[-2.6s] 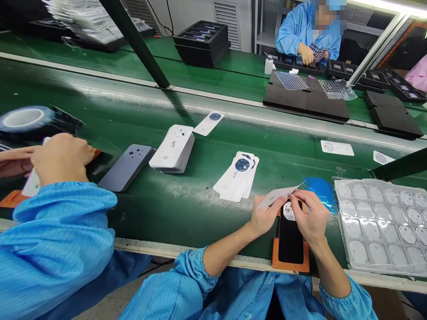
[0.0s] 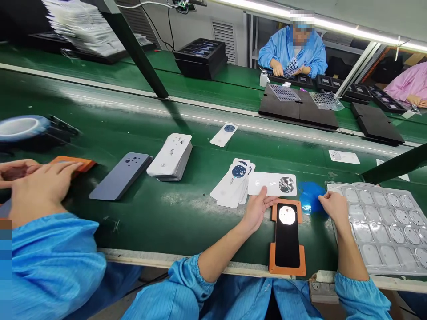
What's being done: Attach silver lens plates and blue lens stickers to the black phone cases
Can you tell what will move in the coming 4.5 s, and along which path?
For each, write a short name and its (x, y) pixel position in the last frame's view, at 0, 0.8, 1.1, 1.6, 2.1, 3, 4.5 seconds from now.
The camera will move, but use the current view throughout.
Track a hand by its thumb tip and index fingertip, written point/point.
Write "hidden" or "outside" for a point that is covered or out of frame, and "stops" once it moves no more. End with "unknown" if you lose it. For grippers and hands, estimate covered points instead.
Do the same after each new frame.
white phone back cover: (272, 185) (295, 234) (294, 234) (291, 237) (291, 237) (290, 236) (329, 230)
left hand: (269, 185)/(274, 189) (283, 236)/(291, 228) (279, 233)/(287, 222) (277, 241)/(285, 220) (277, 237)/(284, 221) (279, 245)/(285, 225) (311, 236)/(315, 237)
right hand: (323, 197)/(326, 203) (308, 233)/(294, 222) (307, 233)/(294, 223) (304, 235)/(290, 219) (302, 241)/(291, 222) (304, 246)/(291, 224) (322, 231)/(305, 212)

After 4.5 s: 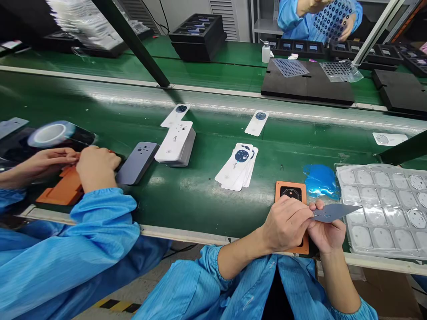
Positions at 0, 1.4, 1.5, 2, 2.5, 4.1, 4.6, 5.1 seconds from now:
white phone back cover: (332, 212) (298, 168) (286, 170) (292, 180) (294, 175) (363, 134) stops
white phone back cover: (257, 123) (257, 123) (257, 123) (257, 123) (257, 123) hidden (286, 106) (263, 159)
round silver lens plate: hidden (290, 189) (287, 190) (291, 198) (292, 192) hidden hidden hidden
round silver lens plate: hidden hidden hidden hidden hidden (422, 220) (292, 198) (290, 197)
left hand: (310, 218)/(315, 218) (290, 197)/(292, 191) (291, 198)/(294, 194) (290, 197)/(285, 192) (289, 190)/(286, 192) unknown
right hand: (325, 214)/(308, 194) (298, 210)/(300, 195) (294, 206)/(293, 197) (302, 204)/(304, 203) (304, 194)/(310, 189) (420, 225)/(415, 213) (293, 208)/(284, 202) (292, 208)/(286, 206)

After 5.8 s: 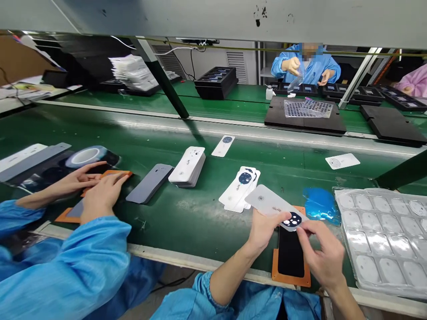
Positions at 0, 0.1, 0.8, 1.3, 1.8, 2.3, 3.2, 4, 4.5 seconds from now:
white phone back cover: (276, 207) (284, 212) (292, 216) (295, 215) (267, 200) (296, 244) (292, 240) (292, 241) (324, 231)
left hand: (291, 213)/(284, 211) (290, 211)/(292, 214) (293, 220)/(303, 212) (294, 219)/(300, 211) (269, 206)/(275, 202) (285, 238)/(294, 229) (280, 238)/(287, 224) (281, 242)/(286, 228) (306, 238)/(307, 238)
right hand: (303, 229)/(300, 228) (298, 221)/(298, 221) (302, 221)/(300, 219) (306, 216)/(304, 218) (342, 205)/(339, 206) (308, 240)/(295, 226) (308, 244)/(293, 224) (307, 250)/(293, 228) (326, 233)/(325, 229)

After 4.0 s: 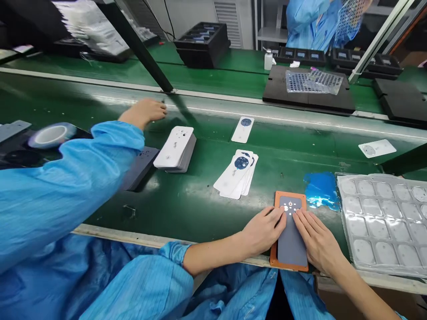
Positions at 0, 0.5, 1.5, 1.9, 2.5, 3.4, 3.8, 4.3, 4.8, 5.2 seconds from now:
white phone back cover: (292, 231) (330, 223) (289, 216) (308, 181) (353, 148) stops
white phone back cover: (243, 129) (243, 129) (243, 129) (243, 129) (270, 130) (285, 175) (254, 178) (244, 182) (264, 200) (269, 206)
left hand: (279, 229)/(286, 215) (310, 232)/(310, 232) (297, 226)/(296, 219) (285, 206)/(286, 193) (279, 137)/(266, 125) (274, 172)/(269, 169) (266, 177)/(262, 173) (271, 179)/(276, 183) (284, 199)/(294, 190) (289, 208)/(297, 190)
right hand: (306, 236)/(293, 216) (328, 223)/(327, 219) (302, 228)/(294, 222) (303, 200)/(306, 197) (359, 217)/(357, 210) outside (304, 217)/(295, 210) (294, 215)/(290, 209) (295, 196)/(293, 195) (296, 194)/(293, 195)

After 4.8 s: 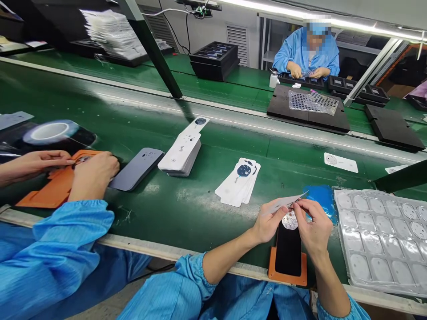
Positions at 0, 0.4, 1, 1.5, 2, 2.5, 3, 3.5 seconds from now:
white phone back cover: (286, 202) (291, 209) (272, 184) (298, 242) (293, 242) (292, 242) (292, 242) (330, 232)
left hand: (288, 207)/(297, 200) (292, 217)/(299, 200) (271, 186)/(278, 184) (289, 236)/(299, 228) (279, 236)/(289, 224) (279, 240)/(287, 227) (278, 248)/(289, 225) (314, 242)/(316, 242)
right hand: (298, 205)/(295, 204) (299, 204)/(296, 205) (330, 207)/(331, 212) (310, 239)/(298, 224) (306, 236)/(293, 222) (308, 249)/(294, 227) (310, 249)/(294, 231) (328, 235)/(330, 230)

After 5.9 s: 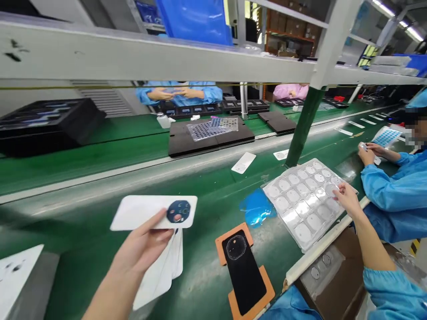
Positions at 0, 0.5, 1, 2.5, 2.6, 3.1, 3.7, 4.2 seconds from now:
white phone back cover: (154, 212) (157, 248) (138, 259) (157, 250) (163, 252) (226, 272) (231, 272) (232, 273)
round silver lens plate: hidden (232, 241) (227, 251) (224, 254) (224, 254) hidden hidden hidden
left hand: (167, 213)/(162, 209) (191, 237)/(190, 236) (184, 237)/(188, 237) (183, 238)/(204, 228) (194, 245)/(208, 231) (231, 270)/(237, 254) (233, 283)/(234, 255) (234, 281)/(237, 261)
right hand: (329, 189)/(333, 190) (245, 243)/(237, 241) (239, 262)/(226, 265) (266, 203)/(270, 207) (263, 206)/(265, 206) (254, 252)/(237, 250) (260, 259)/(238, 249) (263, 269)/(244, 256)

